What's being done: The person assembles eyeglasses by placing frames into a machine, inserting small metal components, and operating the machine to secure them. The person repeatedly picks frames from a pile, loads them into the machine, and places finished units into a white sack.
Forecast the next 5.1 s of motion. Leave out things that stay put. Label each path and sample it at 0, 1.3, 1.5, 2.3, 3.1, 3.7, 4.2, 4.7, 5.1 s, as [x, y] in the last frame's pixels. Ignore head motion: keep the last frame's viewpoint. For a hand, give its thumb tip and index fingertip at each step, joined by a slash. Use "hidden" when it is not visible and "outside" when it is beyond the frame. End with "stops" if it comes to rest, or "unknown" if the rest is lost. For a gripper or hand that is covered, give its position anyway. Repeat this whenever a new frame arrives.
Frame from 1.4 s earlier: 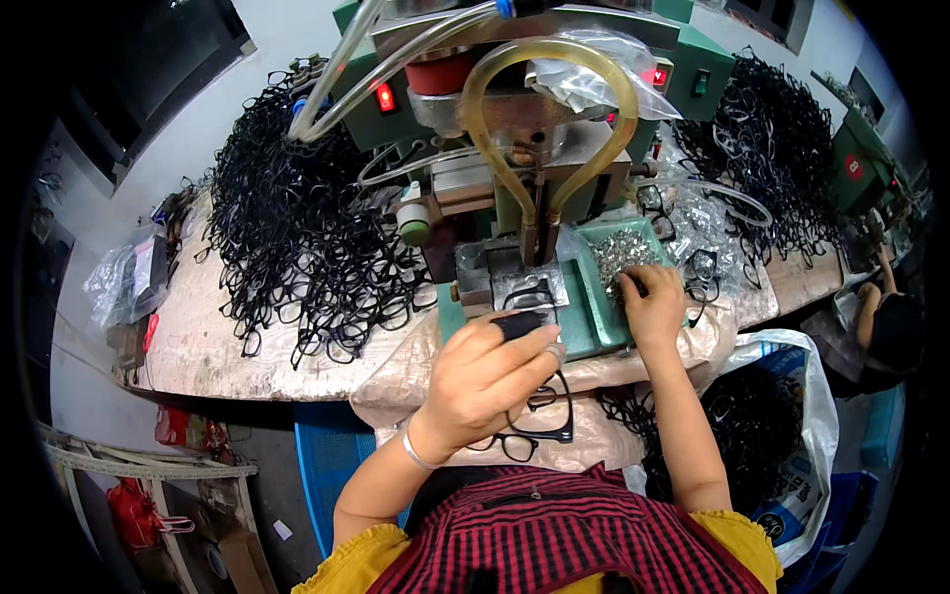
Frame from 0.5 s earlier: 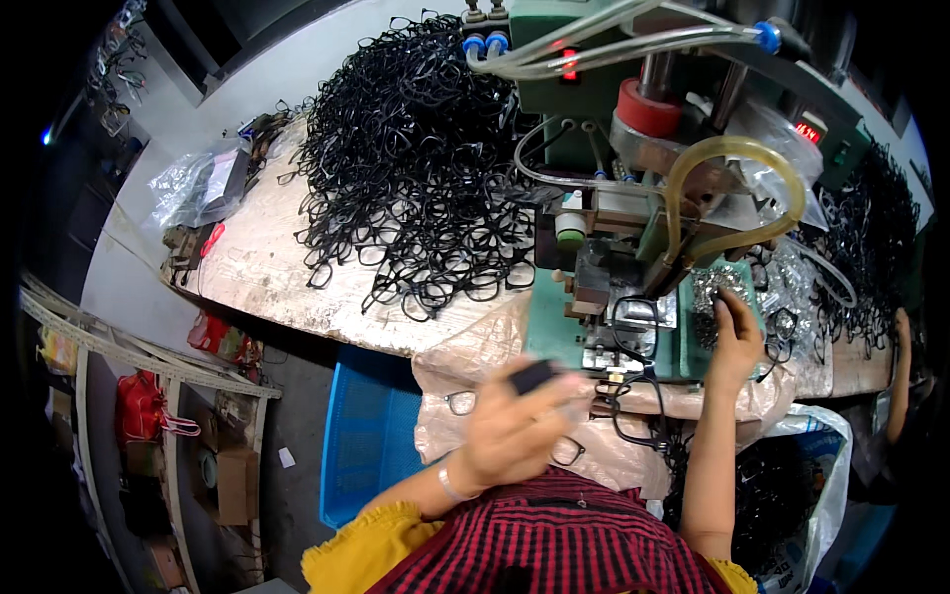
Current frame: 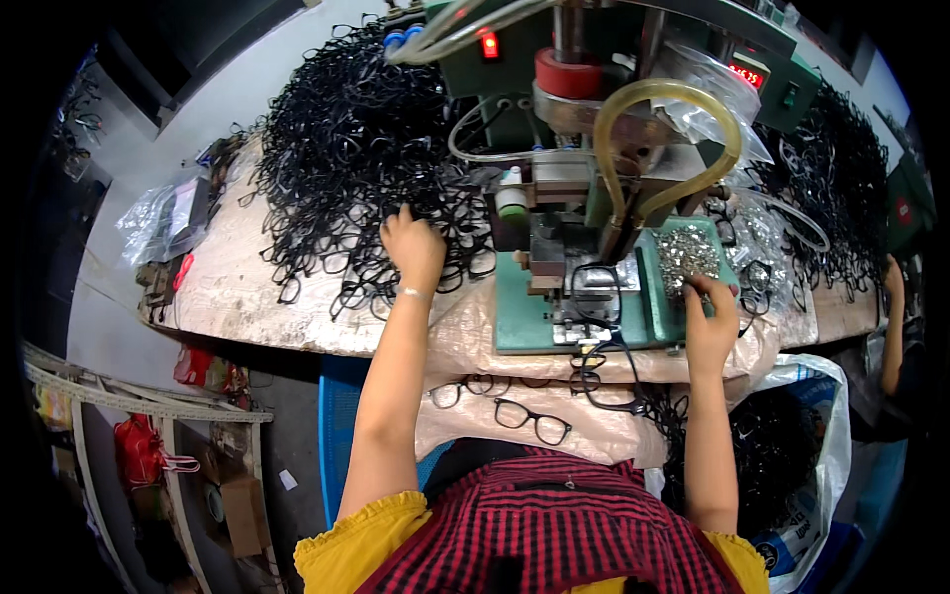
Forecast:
black eyeglass frame: hidden hidden hidden hidden [421, 242] [617, 337] [609, 340] stops
left hand: [435, 226]/[424, 223] [591, 354]/[606, 343] [597, 354]/[609, 343] [409, 200]/[412, 188] [422, 236]/[428, 231] [599, 359]/[619, 345] [587, 371]/[603, 354] [374, 256]/[369, 256] [428, 264]/[420, 267]
right hand: [698, 295]/[701, 285] [684, 281]/[692, 266] [684, 269]/[691, 260] [693, 261]/[693, 255] [633, 260]/[652, 233] [673, 277]/[682, 258] [684, 264]/[693, 253] [680, 252]/[682, 242] [717, 318]/[719, 308]

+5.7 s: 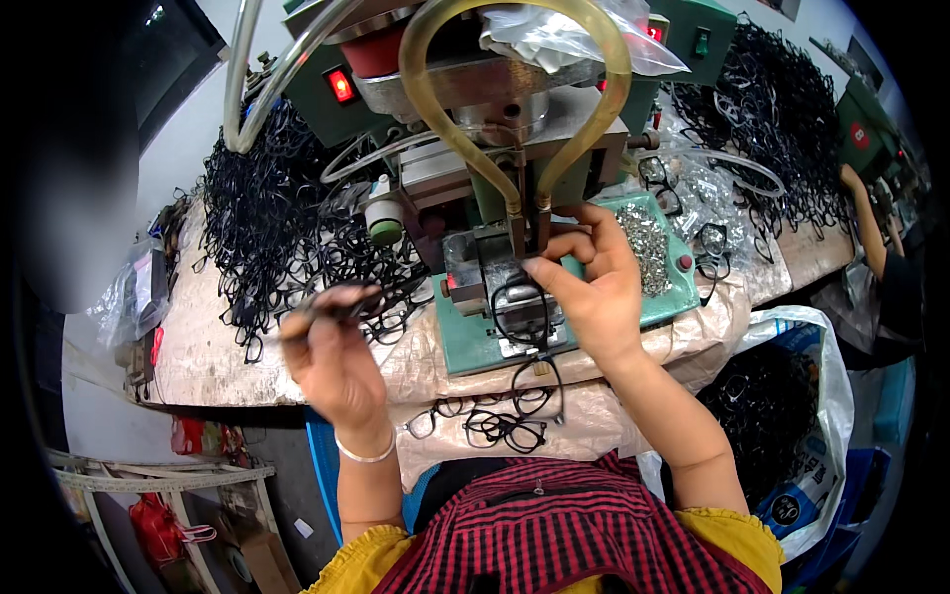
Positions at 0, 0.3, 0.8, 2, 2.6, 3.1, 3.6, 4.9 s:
black eyeglass frame: [359, 304] [525, 350] [547, 350] [534, 350] hidden hidden hidden hidden
black eyeglass frame: hidden hidden hidden [380, 313] [531, 351] [531, 340] [566, 342] hidden
black eyeglass frame: hidden hidden hidden hidden [371, 343] [371, 343] [371, 343] [426, 326]
left hand: [318, 331]/[323, 308] [515, 380]/[517, 369] [535, 377]/[551, 358] [371, 306]/[388, 312] [574, 417]/[544, 408] [580, 403]/[556, 389] [348, 351]/[341, 332] [466, 405]/[458, 399]
right hand: [538, 262]/[561, 211] [589, 270]/[591, 235] [640, 253]/[643, 247] [554, 257]/[562, 232] [561, 280]/[565, 232] [604, 226]/[608, 221] [654, 232]/[652, 221] [545, 285]/[559, 222]

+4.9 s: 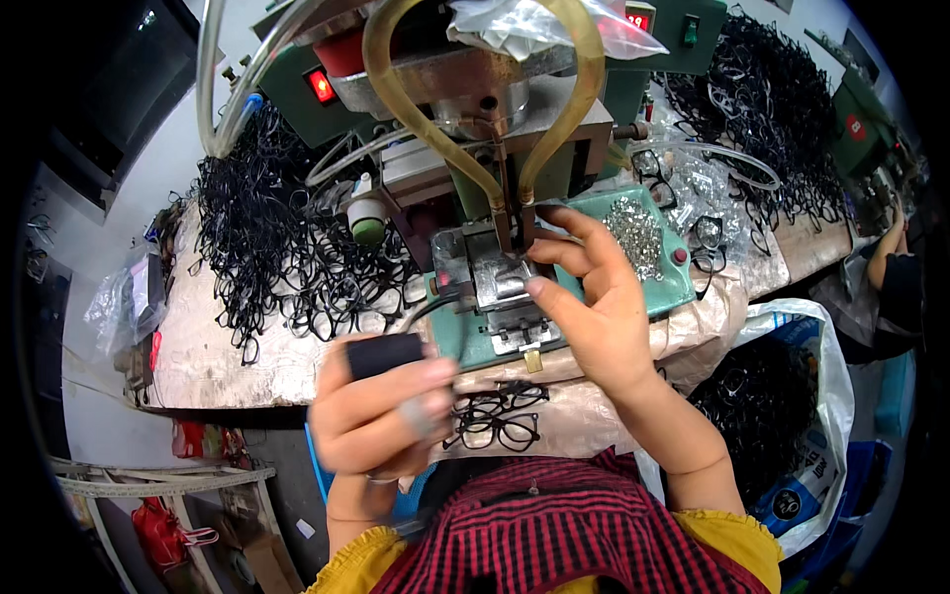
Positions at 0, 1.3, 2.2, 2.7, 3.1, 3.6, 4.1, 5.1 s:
black eyeglass frame: [408, 327] [529, 347] [529, 347] hidden hidden hidden hidden hidden
black eyeglass frame: hidden [317, 312] [379, 341] [532, 345] [529, 345] [540, 346] [540, 346] hidden
black eyeglass frame: hidden hidden hidden hidden hidden hidden [315, 299] [530, 347]
left hand: [451, 406]/[442, 401] [335, 323]/[329, 311] [360, 313]/[379, 318] [536, 324]/[553, 338] [500, 354]/[523, 366] [300, 320]/[288, 307] [321, 316]/[319, 298] [520, 367]/[535, 354]
right hand: [534, 282]/[549, 217] [632, 242]/[631, 234] [536, 259]/[554, 207] [627, 253]/[631, 240] [602, 228]/[604, 222] [634, 236]/[637, 231] [662, 273]/[661, 261] [624, 257]/[631, 239]

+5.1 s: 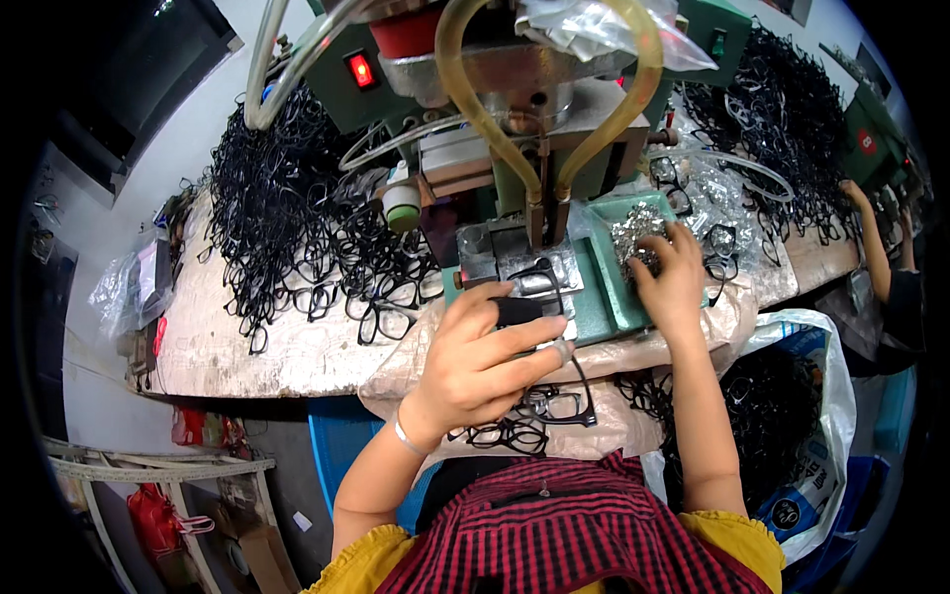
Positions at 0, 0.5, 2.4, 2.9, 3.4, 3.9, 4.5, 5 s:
black eyeglass frame: [551, 343] [485, 359] hidden hidden hidden hidden hidden hidden
left hand: [538, 364]/[554, 351] [486, 516]/[550, 527] [547, 368]/[554, 357] [478, 400]/[472, 379] [330, 320]/[332, 283] [320, 335]/[318, 313] [289, 283]/[291, 275] [523, 346]/[552, 356]
right hand: [637, 259]/[643, 242] [689, 247]/[683, 238] [645, 263]/[653, 246] [660, 242]/[659, 236] [630, 230]/[630, 217] [626, 287]/[623, 270] [542, 265]/[564, 205] [650, 279]/[658, 271]

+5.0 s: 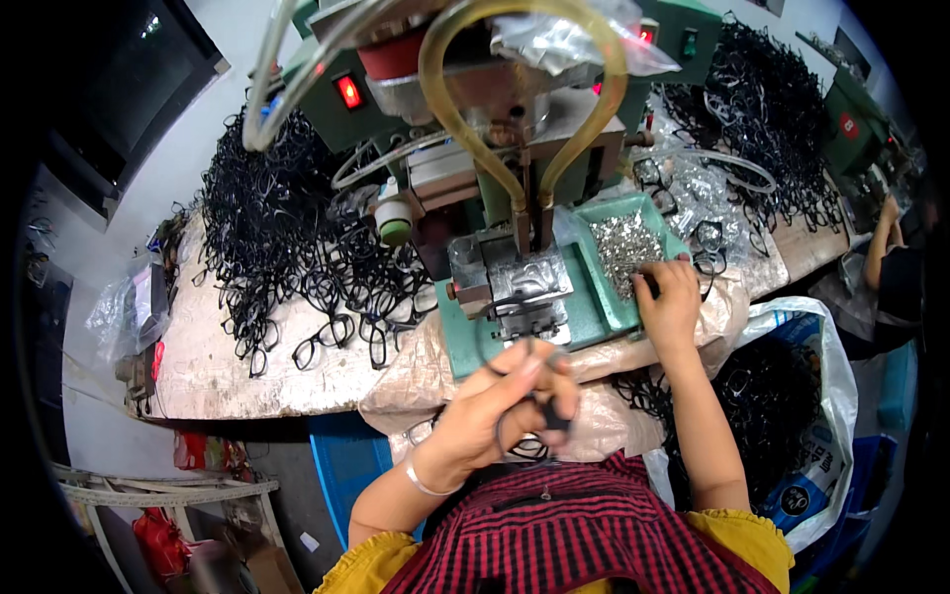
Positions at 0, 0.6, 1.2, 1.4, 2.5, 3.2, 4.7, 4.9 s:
black eyeglass frame: [527, 377] [540, 345] [557, 339] [557, 339] hidden hidden hidden hidden
black eyeglass frame: hidden hidden hidden hidden [534, 360] [558, 346] hidden hidden
black eyeglass frame: hidden hidden hidden hidden hidden hidden [370, 368] [533, 352]
left hand: [521, 349]/[549, 358] [510, 327]/[569, 337] [303, 294]/[294, 295] [347, 232]/[326, 225] [542, 340]/[560, 363] [444, 410]/[447, 399] [377, 360]/[384, 337] [518, 381]/[523, 372]
right hand: [641, 280]/[650, 271] [616, 245]/[612, 232] [609, 240]/[609, 230] [613, 241]/[612, 232] [584, 268]/[582, 239] [644, 246]/[645, 236] [538, 265]/[557, 209] [570, 271]/[574, 228]

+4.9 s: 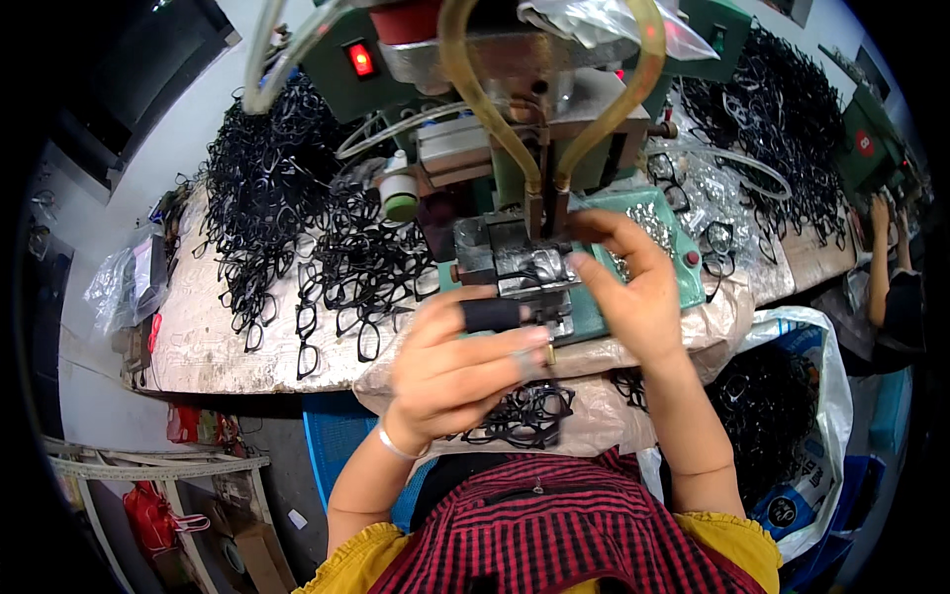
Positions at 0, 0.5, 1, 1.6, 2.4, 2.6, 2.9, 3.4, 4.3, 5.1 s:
black eyeglass frame: hidden hidden hidden [320, 275] [523, 361] [546, 327] [551, 329] [542, 328] [550, 337] [550, 337]
black eyeglass frame: hidden hidden hidden hidden hidden hidden hidden hidden [389, 246] [368, 271]
left hand: [521, 371]/[527, 363] [542, 365]/[559, 347] [329, 260]/[309, 237] [319, 247]/[320, 265] [560, 420]/[503, 415] [601, 392]/[564, 384] [603, 391]/[569, 381] [597, 390]/[564, 380] [398, 255]/[389, 245] [363, 284]/[363, 264]
right hand: [581, 261]/[589, 216] [627, 237]/[625, 228] [638, 231]/[638, 218] [621, 269]/[621, 256] [569, 256]/[575, 217] [636, 251]/[642, 235] [644, 250]/[651, 246] [661, 247]/[666, 245] [637, 257]/[639, 246] [557, 248]/[580, 202]

